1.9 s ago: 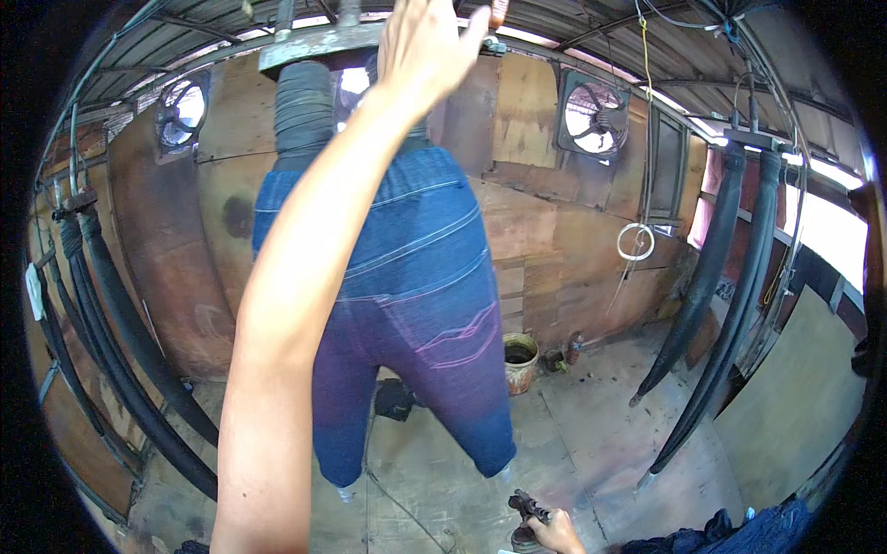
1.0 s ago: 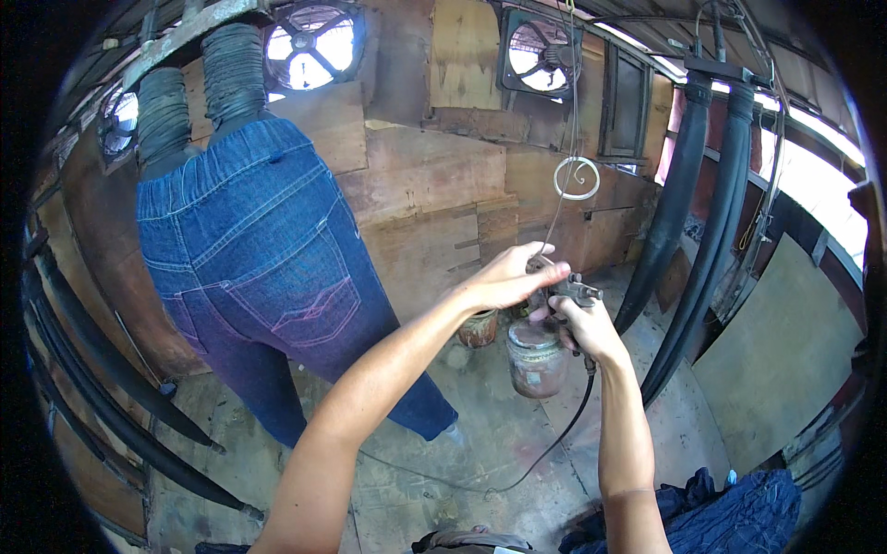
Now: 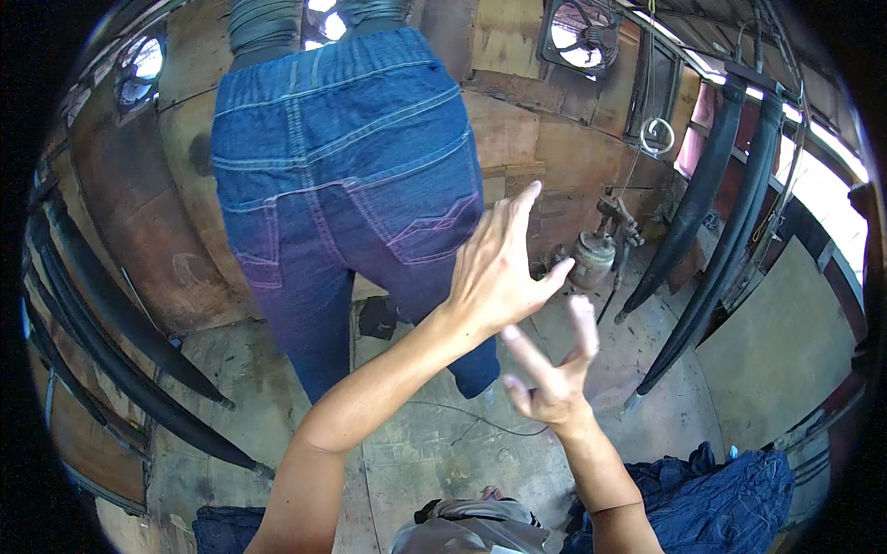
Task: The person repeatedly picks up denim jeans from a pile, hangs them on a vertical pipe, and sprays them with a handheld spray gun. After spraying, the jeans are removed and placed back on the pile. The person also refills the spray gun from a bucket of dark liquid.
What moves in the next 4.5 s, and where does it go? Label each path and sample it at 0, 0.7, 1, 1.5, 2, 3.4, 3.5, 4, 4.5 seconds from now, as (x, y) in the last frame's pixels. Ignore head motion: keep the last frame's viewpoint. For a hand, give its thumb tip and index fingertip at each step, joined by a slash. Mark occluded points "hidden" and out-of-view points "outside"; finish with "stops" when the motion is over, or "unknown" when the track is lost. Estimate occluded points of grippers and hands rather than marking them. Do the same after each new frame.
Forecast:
blue denim jeans: (346, 194) (346, 194) (346, 194) (346, 194) (405, 212) (492, 207) (505, 198) (464, 294) (477, 447)
left hand: (562, 266)/(531, 183) (409, 358)/(285, 247) (380, 347)/(263, 242) (346, 293)/(258, 232) (320, 385)/(334, 384) (354, 453)/(355, 457) (362, 442)/(364, 449) (380, 418)/(390, 424) (415, 522)/(420, 527)
right hand: (503, 368)/(513, 327) (354, 468)/(359, 387) (332, 450)/(330, 379) (488, 304)/(496, 269) (478, 351)/(472, 356) (498, 457)/(502, 456) (489, 445)/(495, 444) (511, 418)/(522, 409) (478, 535)/(486, 532)

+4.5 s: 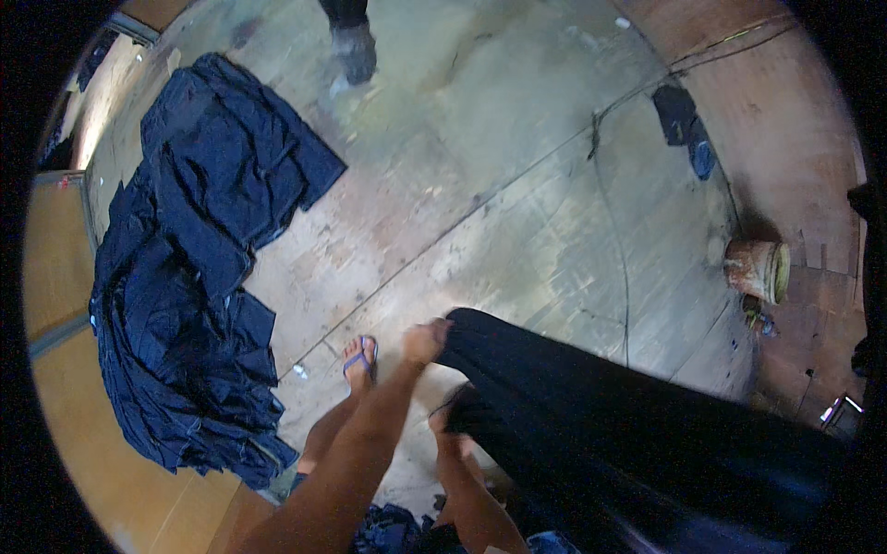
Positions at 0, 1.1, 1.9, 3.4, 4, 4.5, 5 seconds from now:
blue denim jeans: (651, 443) (568, 368) (524, 327) (437, 363) (270, 405) (196, 213) (196, 213)
left hand: (438, 332)/(431, 338) (315, 407)/(308, 410) (293, 432)/(282, 428) (246, 431)/(250, 428) unknown
right hand: (479, 459)/(485, 455) (579, 469)/(569, 465) (624, 479)/(614, 475) (632, 511)/(625, 499) unknown

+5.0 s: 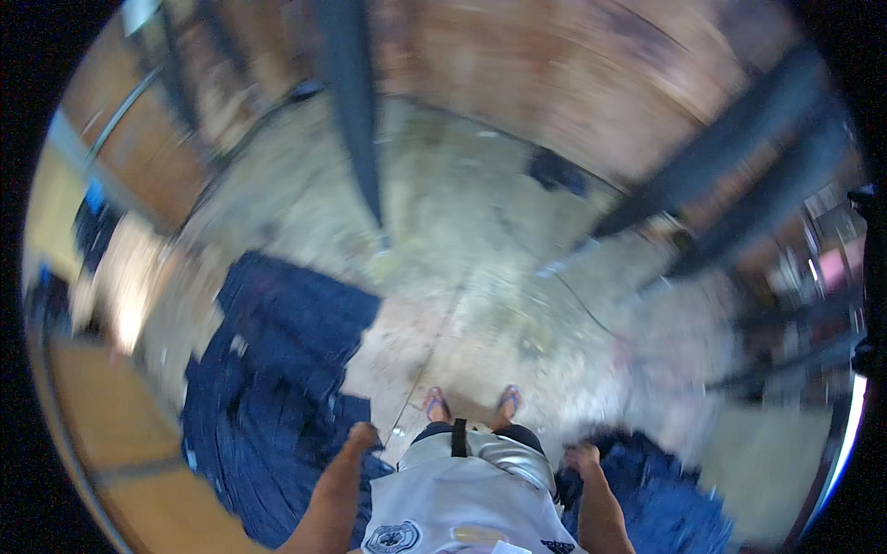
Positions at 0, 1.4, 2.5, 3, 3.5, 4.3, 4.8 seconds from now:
blue denim jeans: hidden (666, 534) (632, 433) (539, 434) (563, 399) (555, 355) (504, 356)
left hand: (379, 421)/(379, 425) (449, 401)/(445, 407) (614, 421)/(611, 399) (519, 441)/(495, 436) (539, 394)/(522, 392) (511, 376)/(497, 368) (456, 349)/(453, 345)
right hand: (573, 443)/(569, 443) outside (654, 480)/(670, 458) (568, 469)/(565, 465) (603, 408)/(608, 400) (603, 377)/(611, 363) (542, 376)/(545, 376)

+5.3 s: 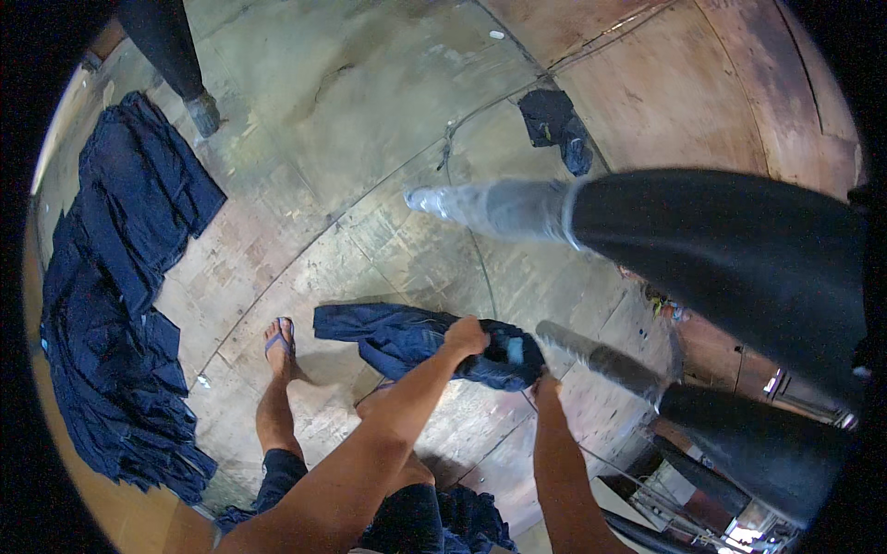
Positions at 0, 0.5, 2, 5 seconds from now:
blue denim jeans: (423, 343) (412, 274) hidden hidden
left hand: (481, 339)/(470, 332) (376, 236)/(370, 243) unknown
right hand: (542, 362)/(540, 372) (508, 322)/(509, 321) unknown

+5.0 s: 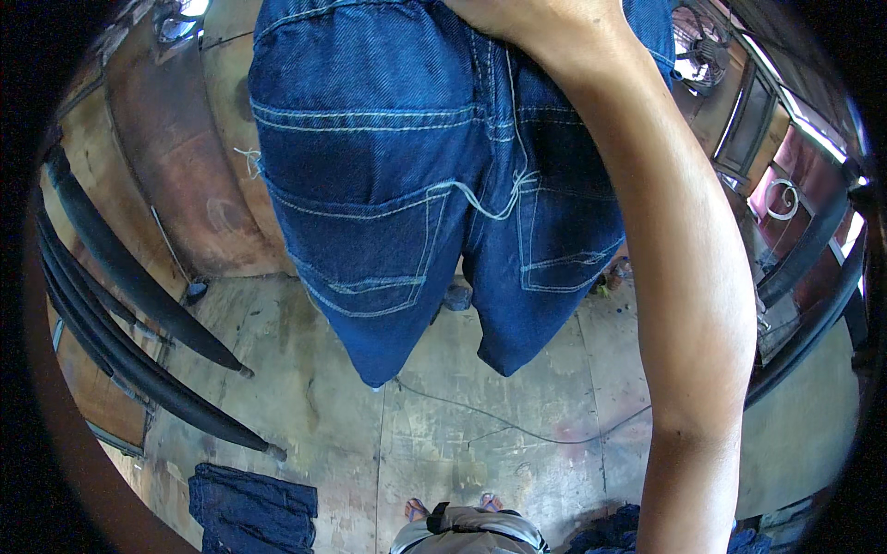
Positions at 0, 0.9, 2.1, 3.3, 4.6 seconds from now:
blue denim jeans: (457, 180) (456, 191) (438, 282) (441, 229) (434, 257)
spray gun with canister: hidden hidden (705, 332) (544, 504) (549, 493)
right hand: outside outside (731, 331)/(734, 318) (561, 492)/(575, 467) (556, 489)/(568, 465)

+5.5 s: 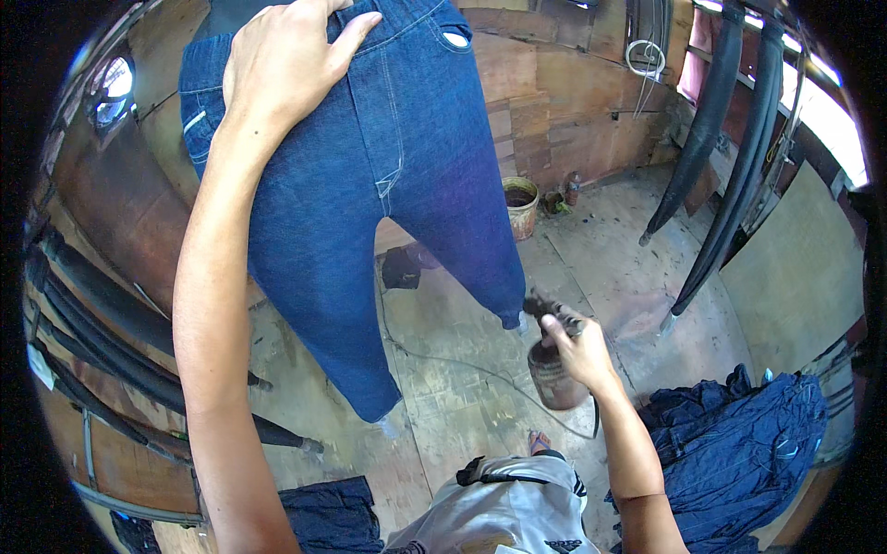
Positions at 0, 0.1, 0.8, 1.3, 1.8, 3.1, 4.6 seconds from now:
blue denim jeans: (367, 187) (365, 188) (379, 169) (402, 161) (388, 180) (392, 207) (362, 182)
spray gun with canister: (554, 356) (556, 368) (575, 383) (479, 350) (472, 422) (452, 417) (618, 226)
black two-legged inflatable jeans form: (233, 17) (233, 17) (242, 23) hidden hidden hidden outside
left hand: (369, 22)/(333, 25) (364, 25)/(327, 24) (342, 50)/(301, 47) (343, 9)/outside outside outside (239, 27)/(232, 11)
right hand: (545, 323)/(548, 307) (540, 327)/(543, 312) (556, 352)/(560, 343) (493, 355)/(495, 309) (456, 384)/(464, 390) (457, 412)/(468, 384) (640, 229)/(636, 182)

